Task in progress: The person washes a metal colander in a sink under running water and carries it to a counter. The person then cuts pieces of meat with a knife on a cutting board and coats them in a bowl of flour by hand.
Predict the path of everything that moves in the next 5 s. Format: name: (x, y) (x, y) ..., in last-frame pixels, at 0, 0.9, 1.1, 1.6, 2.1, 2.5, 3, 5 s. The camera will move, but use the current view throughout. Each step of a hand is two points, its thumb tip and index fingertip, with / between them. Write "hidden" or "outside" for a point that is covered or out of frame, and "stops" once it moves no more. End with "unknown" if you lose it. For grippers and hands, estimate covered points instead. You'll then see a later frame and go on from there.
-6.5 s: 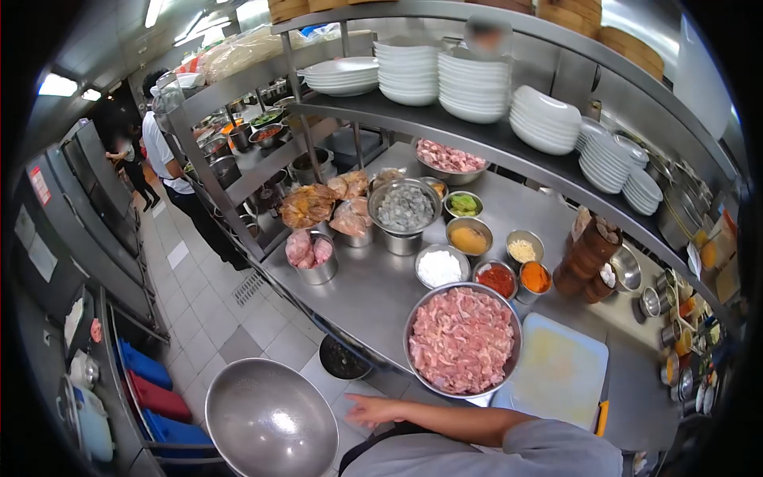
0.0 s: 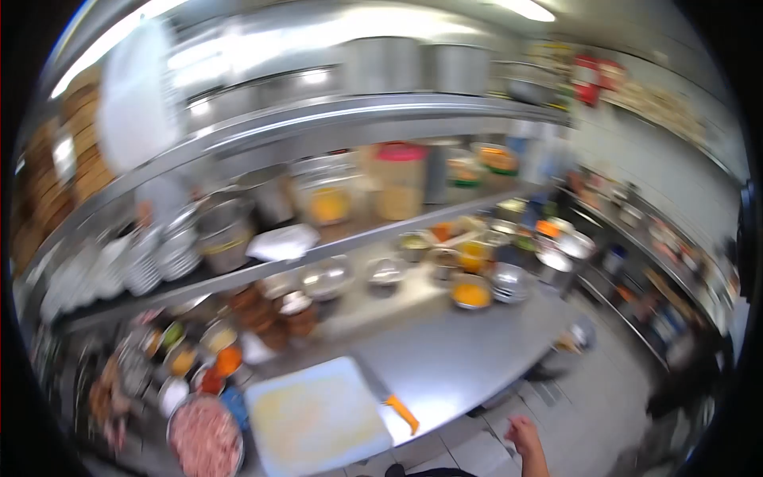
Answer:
bamboo steamer basket with white dumplings: (296, 305) (296, 305) (296, 305) (296, 305) (300, 305) (300, 320) (370, 309) (441, 334)
short stack of bamboo steamer baskets: (300, 323) (300, 323) (300, 323) (300, 323) (304, 324) (308, 336) (375, 326) (436, 351)

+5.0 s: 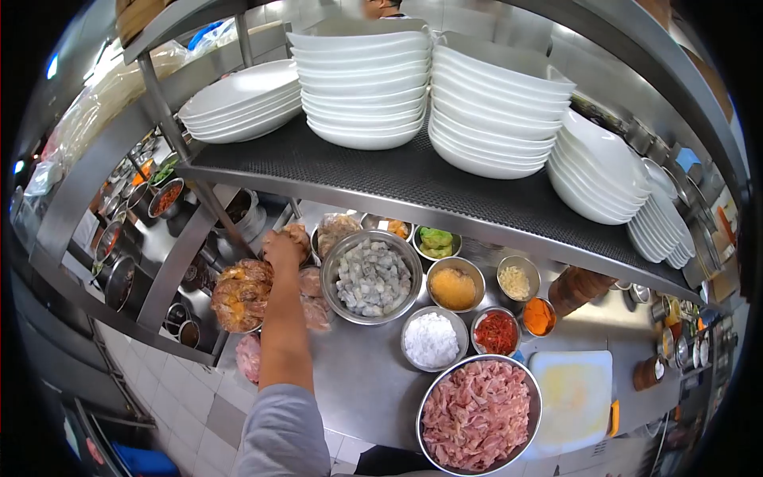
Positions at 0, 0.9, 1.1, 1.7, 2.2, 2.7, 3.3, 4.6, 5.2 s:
bamboo steamer basket with white dumplings: (656, 370) (656, 370) (656, 370) (656, 370) (657, 371) (669, 378) stops
short stack of bamboo steamer baskets: (643, 376) (643, 376) (643, 376) (643, 376) (645, 383) (660, 390) stops
raw chicken piece: hidden (575, 461) (601, 424) (597, 407) stops
raw chicken piece in plastic wrap: hidden (566, 432) (595, 403) (591, 393) stops
round metal container of flour: hidden hidden hidden hidden hidden hidden hidden (689, 367) (649, 379)

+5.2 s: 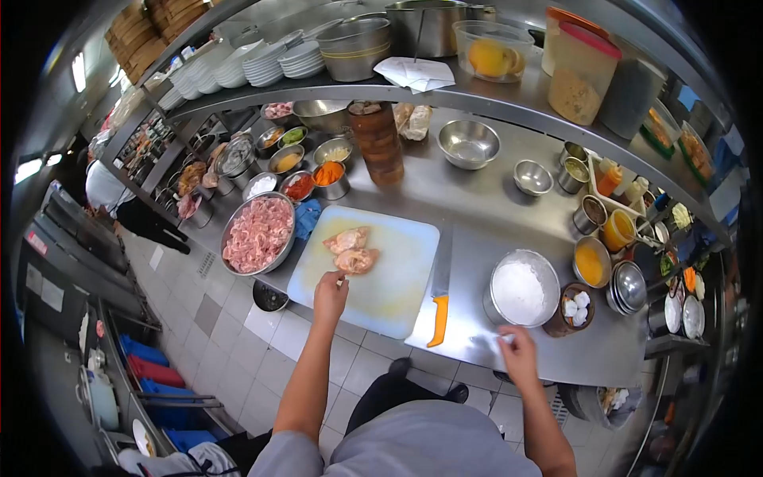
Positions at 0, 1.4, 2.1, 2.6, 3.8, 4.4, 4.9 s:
raw chicken piece: (355, 260) (437, 281) stops
raw chicken piece in plastic wrap: (347, 241) (347, 241) (349, 235) (352, 229) (442, 245) stops
knife with orange handle: (441, 292) (425, 294) (429, 334) (446, 338) (444, 326) (438, 277) (430, 282)
left hand: (348, 280)/(345, 270) (419, 283)/(416, 283) (348, 249)/(354, 242) (356, 235)/(356, 231) (441, 250)/(432, 245) (430, 246)/(428, 243) (425, 248)/(424, 245)
right hand: (497, 339)/(502, 323) (418, 315)/(433, 308) (420, 363)/(435, 353) (430, 369)/(446, 363) (431, 354)/(445, 347) (428, 301)/(444, 300) (424, 312)/(437, 306)

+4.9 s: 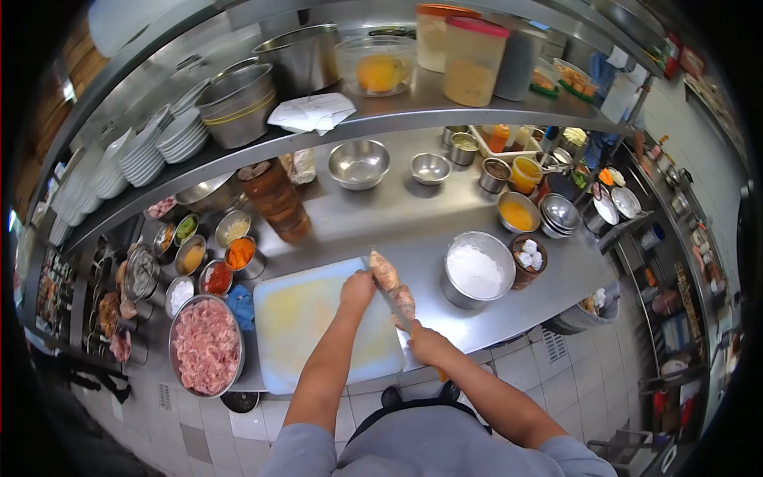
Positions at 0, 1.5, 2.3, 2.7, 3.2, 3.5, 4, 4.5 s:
bamboo steamer basket with white dumplings: (529, 254) (529, 254) (529, 254) (529, 254) (529, 254) (528, 256) (545, 261) (543, 267)
raw chicken piece: (403, 304) (403, 304) (403, 304) (403, 304) (415, 301) (413, 322) (412, 306) (435, 294)
knife with orange handle: (395, 308) (344, 309) stops
left hand: (370, 280)/(367, 278) (380, 319)/(401, 325) (442, 328)/(432, 324) (426, 315)/(407, 298) (429, 306)/(420, 289) (422, 307)/(410, 301) (422, 288)/(416, 275) (449, 272)/(444, 263)
right hand: (408, 336)/(414, 324) (404, 351)/(399, 332) (615, 300)/(616, 299) (609, 266)/(611, 260) (548, 251)/(546, 244) (541, 250)/(538, 244) (560, 259)/(557, 252) (556, 259)/(556, 260)

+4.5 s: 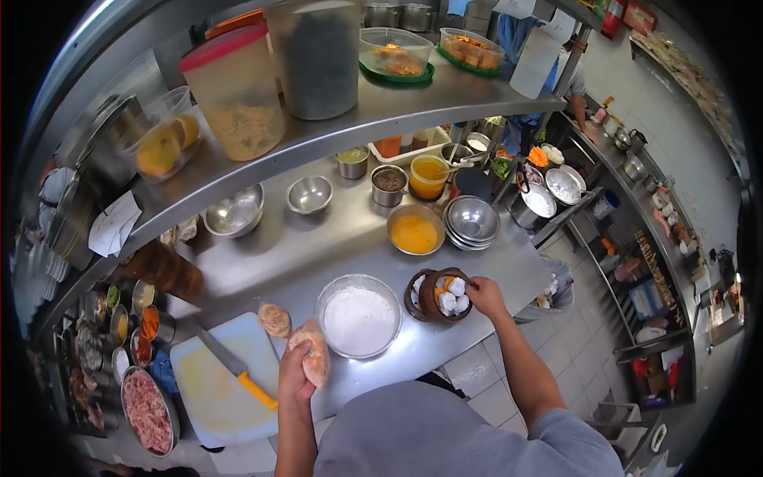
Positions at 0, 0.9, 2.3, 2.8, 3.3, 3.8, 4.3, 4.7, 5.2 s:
bamboo steamer basket with white dumplings: (451, 295) (433, 290) stops
raw chicken piece: (311, 353) (321, 355) (349, 308) (359, 320) stops
small steel bowl: (309, 194) (309, 194) (309, 194) (309, 194) (309, 194) (309, 196) (333, 219) (314, 235) (282, 268)
small steel bowl: hidden hidden hidden hidden hidden hidden (353, 229) (364, 225) (349, 247)
clear plastic wrap: hidden hidden (343, 303) (356, 303) (537, 247) hidden hidden hidden hidden
left hand: (307, 341)/(307, 326) (318, 341)/(316, 327) (322, 294)/(325, 289) (345, 301)/(345, 295) (334, 240)/(330, 235) (306, 204)/(291, 201) (316, 220)/(316, 221) (297, 245)/(293, 241) (267, 282)/(263, 281)
right hand: (467, 283)/(468, 282) (452, 276)/(456, 280) (371, 319)/(363, 299) (362, 293)/(369, 289) (552, 243)/(553, 241) (571, 280)/(575, 276) (531, 237)/(530, 232) (391, 218)/(387, 201) (358, 214)/(357, 213)

